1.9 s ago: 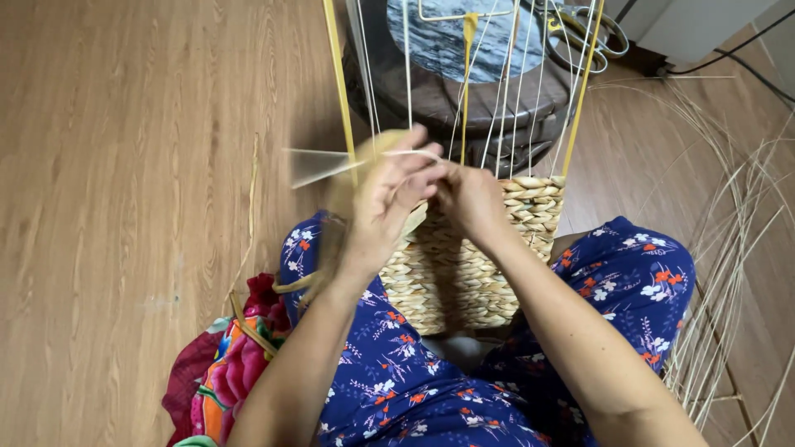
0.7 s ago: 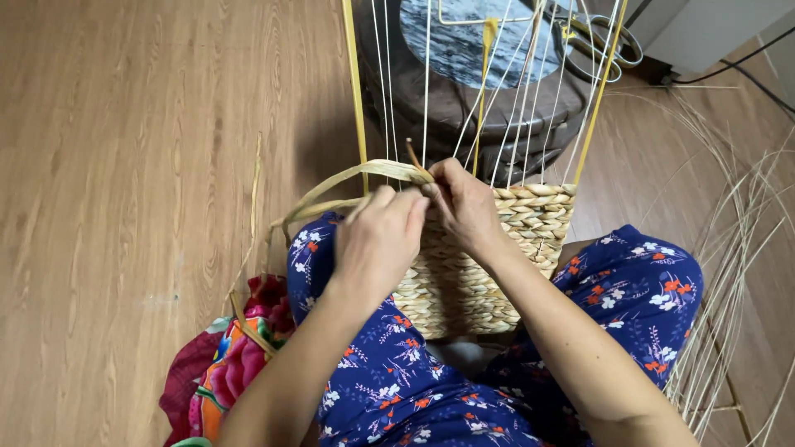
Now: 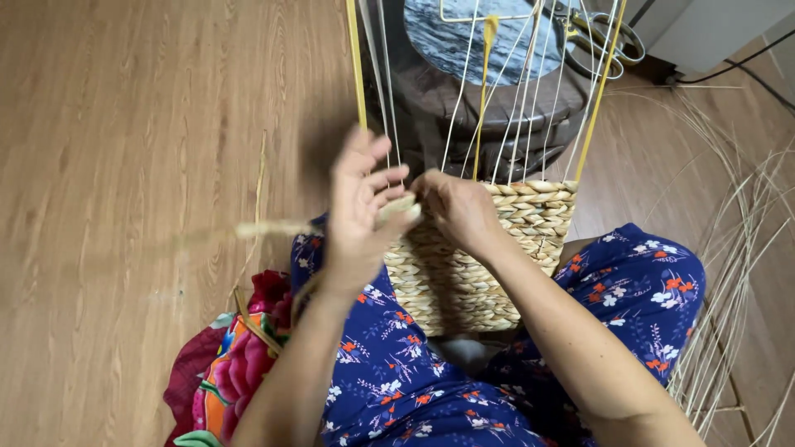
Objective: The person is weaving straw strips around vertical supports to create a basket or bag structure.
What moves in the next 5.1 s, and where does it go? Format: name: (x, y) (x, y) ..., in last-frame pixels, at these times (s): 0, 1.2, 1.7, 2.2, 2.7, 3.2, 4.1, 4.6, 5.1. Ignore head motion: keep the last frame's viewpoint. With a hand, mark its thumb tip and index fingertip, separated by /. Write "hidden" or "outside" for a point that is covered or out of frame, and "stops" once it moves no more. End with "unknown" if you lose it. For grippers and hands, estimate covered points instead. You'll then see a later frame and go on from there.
straw weaving strip: hidden hidden hidden hidden hidden (317, 182) (305, 214) (318, 199) (332, 184)
straw weaving strip: hidden hidden hidden hidden hidden (369, 208) (377, 222) (359, 194) (349, 200)
left hand: (408, 207)/(366, 136) (408, 172)/(410, 166) (370, 201)/(355, 180) (387, 210)/(381, 200) (395, 213)/(384, 186) (346, 121)/(359, 155) (389, 243)/(381, 184) (352, 193)/(352, 188) (366, 191)/(360, 192)
right hand: (425, 189)/(423, 182) (416, 177)/(418, 165) (403, 197)/(401, 182) (424, 170)/(426, 175) (398, 189)/(406, 178) (406, 174)/(408, 168) (392, 177)/(397, 168) (375, 209)/(368, 185) (382, 189)/(380, 184)

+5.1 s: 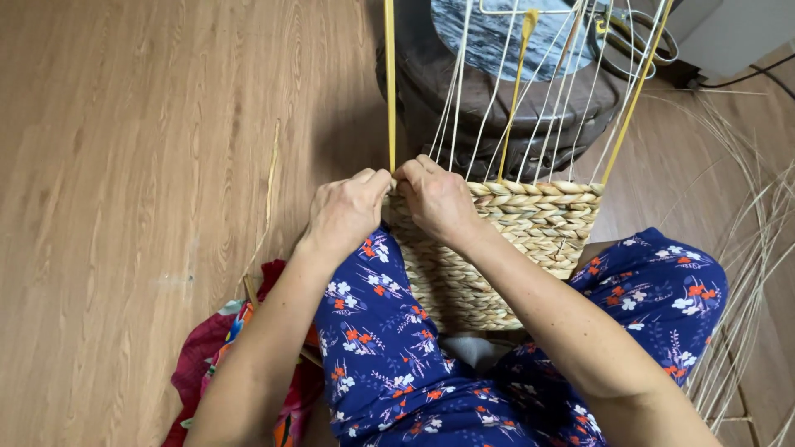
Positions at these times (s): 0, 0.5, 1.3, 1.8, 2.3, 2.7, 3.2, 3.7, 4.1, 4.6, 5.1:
straw weaving strip: (355, 177) (371, 161) (393, 246) (420, 157) (325, 175) (319, 159) (271, 154) (300, 156) (337, 170) (350, 154) (317, 177)
straw weaving strip: (375, 193) (364, 201) (364, 201) (364, 201) (364, 201) (354, 202) (273, 230) (347, 199) (409, 173) (411, 181) (458, 156)
left hand: (388, 185)/(382, 186) (357, 153)/(358, 142) (386, 164)/(397, 159) (359, 181)/(362, 169) (295, 163)/(295, 155) (364, 214)/(358, 203) (366, 188)/(366, 177) (381, 186)/(387, 185) (401, 189)/(404, 176) (375, 167)/(391, 169) (382, 189)/(385, 173)
right hand: (403, 183)/(402, 178) (403, 183)/(408, 176) (399, 181)/(407, 176) (509, 98)/(506, 77) (441, 153)/(432, 137) (371, 181)/(380, 179) (359, 173)/(356, 150) (410, 157)/(405, 151) (427, 166)/(423, 157) (404, 165)/(422, 137) (431, 208)/(426, 199)

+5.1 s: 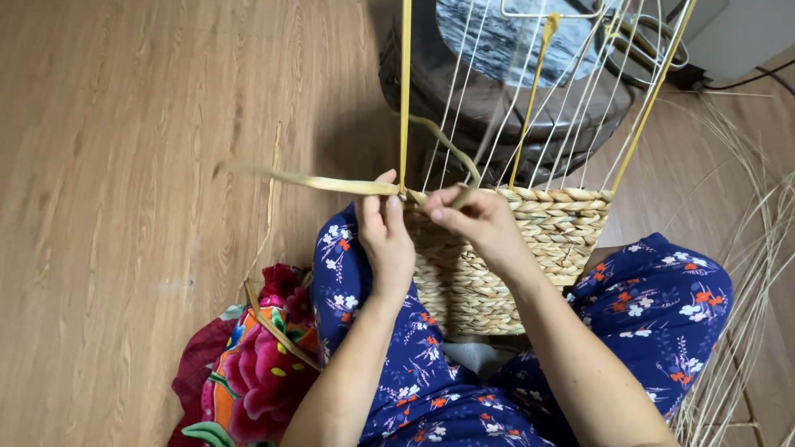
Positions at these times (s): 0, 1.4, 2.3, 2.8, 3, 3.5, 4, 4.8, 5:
straw weaving strip: (323, 183) (428, 291) (459, 220) (484, 164) (578, 109) (520, 186) (503, 189) stops
straw weaving strip: (466, 161) (555, 221) (518, 339) (455, 203) (480, 229) (494, 237) stops
left hand: (388, 194)/(391, 178) (424, 172)/(430, 170) (429, 173)/(436, 171) (442, 185)/(441, 186) (445, 188)/(444, 184) (402, 170)/(395, 145) (425, 214)/(424, 205) (404, 209)/(403, 212) (429, 222)/(409, 156)
right hand: (437, 214)/(432, 204) (492, 211)/(499, 203) (453, 180)/(450, 147) (495, 195)/(514, 135) (506, 192)/(499, 160) (492, 197)/(519, 188) (491, 196)/(522, 194) stops

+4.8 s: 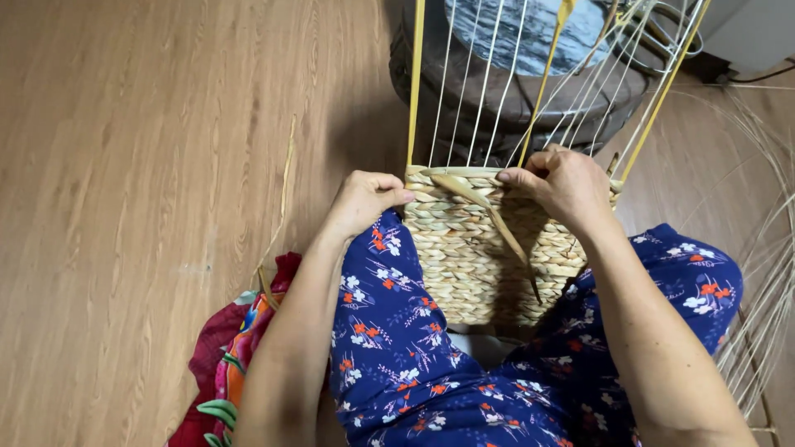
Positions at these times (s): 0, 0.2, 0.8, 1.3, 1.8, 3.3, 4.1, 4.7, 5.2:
straw weaving strip: (509, 173) (503, 174) (512, 179) (527, 180) (493, 172) (483, 197) (529, 148) (470, 189) (501, 201)
straw weaving strip: (497, 221) (497, 221) (497, 221) (494, 221) (593, 154) (503, 185) (574, 198) (553, 214) (541, 223)
left hand: (409, 196)/(409, 199) (432, 207)/(414, 143) (410, 170)/(385, 145) (449, 160)/(440, 156) (466, 166)/(454, 167) (461, 167)/(453, 145) (480, 174)/(473, 168) (484, 171)/(481, 164) (486, 164)/(488, 164)
right hand: (501, 179)/(531, 181) (498, 181)/(528, 183) (511, 185)/(529, 180) (562, 206)/(567, 192) (513, 178)/(504, 158) (512, 193)/(536, 194) (518, 186)/(515, 176) (511, 195)/(503, 183) (525, 190)/(543, 184)

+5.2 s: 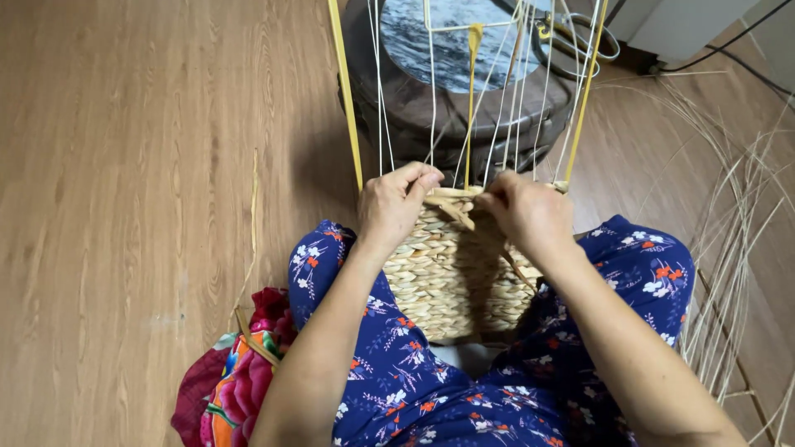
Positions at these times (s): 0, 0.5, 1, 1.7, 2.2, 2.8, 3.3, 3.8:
straw weaving strip: (457, 214) (450, 210) (450, 211) (450, 211) (450, 211) (450, 211) (482, 226) (483, 225)
straw weaving strip: (497, 230) (497, 229) (492, 228) (491, 230) (497, 231) (494, 224) (512, 221) (512, 221)
long straw strip: hidden hidden hidden hidden hidden (307, 283) (443, 221) hidden
left hand: (436, 180)/(439, 179) (433, 175)/(436, 172) (238, 192)/(243, 179) (303, 324)/(295, 325) (302, 322)/(293, 325) (429, 203)/(424, 191) (430, 192)/(426, 181) (433, 189)/(428, 183)
right hand: (478, 199)/(494, 192) (480, 200)/(489, 191) (476, 204)/(486, 197) (475, 201)/(484, 194) (476, 201)/(485, 195) (477, 207)/(471, 195) (557, 172)/(545, 167) (708, 180)/(706, 164)

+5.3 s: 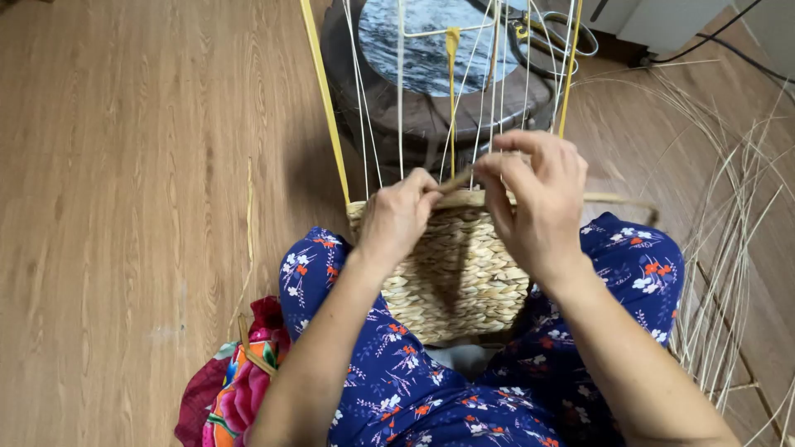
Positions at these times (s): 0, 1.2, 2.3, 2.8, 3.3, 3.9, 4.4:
long straw strip: (578, 197) (605, 233) (504, 75) (357, 84) (281, 119) (338, 109) (430, 104)
left hand: (438, 193)/(429, 189) (430, 176)/(437, 181) (455, 204)/(445, 204) (437, 172)/(424, 165) (439, 181)/(436, 180) (443, 175)/(439, 180) (439, 183)/(436, 194)
right hand: (486, 180)/(480, 176) (486, 205)/(497, 193) (463, 173)/(468, 161) (465, 172)/(454, 153) (474, 170)/(477, 166) (506, 191)/(504, 188) (555, 205)/(552, 208)

